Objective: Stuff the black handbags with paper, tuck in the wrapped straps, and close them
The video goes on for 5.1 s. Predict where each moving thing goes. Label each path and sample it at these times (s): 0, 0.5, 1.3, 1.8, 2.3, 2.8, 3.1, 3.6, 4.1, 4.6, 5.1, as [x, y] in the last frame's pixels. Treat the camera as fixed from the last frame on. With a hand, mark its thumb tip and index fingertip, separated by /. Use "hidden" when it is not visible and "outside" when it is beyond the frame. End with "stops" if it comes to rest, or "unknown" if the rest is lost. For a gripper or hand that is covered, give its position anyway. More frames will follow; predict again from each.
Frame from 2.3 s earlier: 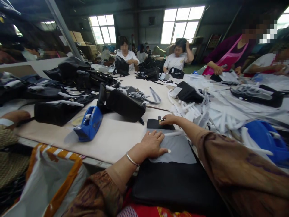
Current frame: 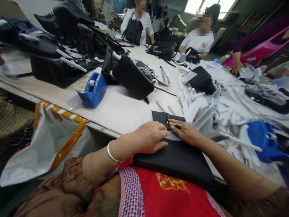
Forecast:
left hand: [166, 142]/[167, 137] [172, 135]/[177, 127] [175, 134]/[179, 130] [173, 132]/[176, 130] [174, 128]/[176, 128] [173, 127]/[174, 127] [174, 126]/[169, 128] [178, 131]/[175, 132] [179, 131]/[177, 132] [180, 135]/[178, 136] [175, 141]/[178, 136]
right hand: [171, 127]/[167, 125] [170, 136]/[166, 124] [192, 140]/[193, 131] [191, 140]/[192, 133] [195, 138]/[193, 141] [188, 148]/[182, 141] [186, 148]/[180, 144] [187, 149]/[181, 145] [187, 147]/[181, 145] [189, 146]/[183, 145] [186, 142]/[178, 135]

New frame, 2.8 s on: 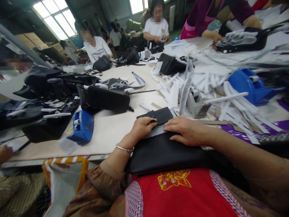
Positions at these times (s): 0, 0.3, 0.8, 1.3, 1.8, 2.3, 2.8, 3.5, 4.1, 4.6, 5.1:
left hand: [156, 124]/[158, 123] [157, 122]/[154, 126] [161, 126]/[160, 127] [161, 125]/[162, 126] [164, 128]/[164, 129] [162, 135]/[164, 130] [156, 144]/[158, 140] [153, 148]/[156, 145] [153, 148]/[156, 143] [156, 147]/[157, 142] [156, 148]/[158, 142]
right hand: [172, 137]/[165, 133] [171, 138]/[166, 136] [172, 139]/[167, 138] [172, 137]/[167, 137] [173, 134]/[169, 137] [171, 131]/[161, 129] [161, 130]/[156, 130] [162, 129]/[159, 130] [165, 133]/[160, 134] [164, 129]/[158, 130] [161, 129]/[159, 131]

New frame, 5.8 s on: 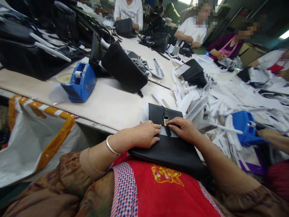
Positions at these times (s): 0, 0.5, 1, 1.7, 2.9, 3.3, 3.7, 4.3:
left hand: [159, 140]/[161, 136] [168, 141]/[169, 128] stops
right hand: [170, 126]/[167, 125] [167, 120]/[166, 122] [167, 120]/[167, 121] [168, 120]/[167, 122] [167, 118]/[166, 121] [168, 120]/[166, 123] [170, 121]/[169, 123] [167, 121]/[166, 124]

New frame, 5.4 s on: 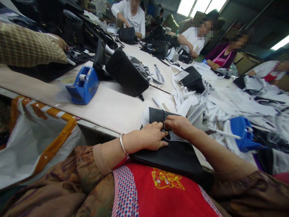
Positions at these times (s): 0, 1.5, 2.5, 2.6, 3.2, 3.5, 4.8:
left hand: [169, 144]/[169, 133] [169, 121]/[168, 123] [170, 121]/[167, 123] [170, 120]/[167, 123] [169, 122]/[170, 121] [169, 123]/[169, 123] [170, 129]/[170, 128]
right hand: [168, 125]/[167, 127] [170, 142]/[168, 136] stops

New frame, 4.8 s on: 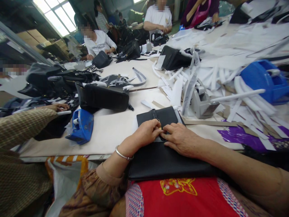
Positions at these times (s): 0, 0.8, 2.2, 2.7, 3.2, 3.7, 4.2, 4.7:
black handbag with gold buckle: [165, 149] [164, 149] [165, 151] [163, 153] [165, 153] [165, 155] [164, 154] [165, 157]
left hand: [160, 130]/[160, 130] [146, 126]/[146, 128] [125, 152]/[126, 142] [149, 152]/[148, 147] [150, 153]/[149, 148] [150, 154]/[148, 149] [146, 150]/[143, 148] [144, 148]/[142, 147]
right hand: [165, 144]/[162, 137] [165, 144]/[160, 137] [161, 129]/[152, 127] [154, 128]/[150, 126] [157, 125]/[157, 126] [159, 133]/[160, 134] [163, 140]/[158, 135] [163, 139]/[156, 133]

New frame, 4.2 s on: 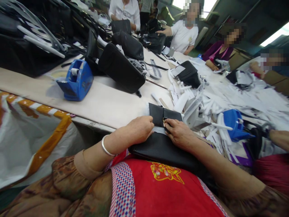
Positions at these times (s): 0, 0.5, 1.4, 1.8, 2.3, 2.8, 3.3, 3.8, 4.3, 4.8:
left hand: [154, 132]/[149, 131] [154, 131]/[149, 129] [154, 132]/[151, 130] [157, 131]/[152, 128] [167, 121]/[168, 122] [167, 118]/[172, 119] [163, 117]/[172, 118] [168, 120]/[172, 120] [168, 125]/[169, 126] [165, 131]/[164, 125]
right hand: [166, 132]/[162, 126] [169, 130]/[164, 123] [175, 126]/[168, 125] [173, 130]/[167, 126] [176, 135]/[175, 131] [182, 133]/[179, 135] [177, 132]/[175, 131] [172, 134]/[171, 135] [175, 138]/[174, 141] [172, 130]/[166, 123]

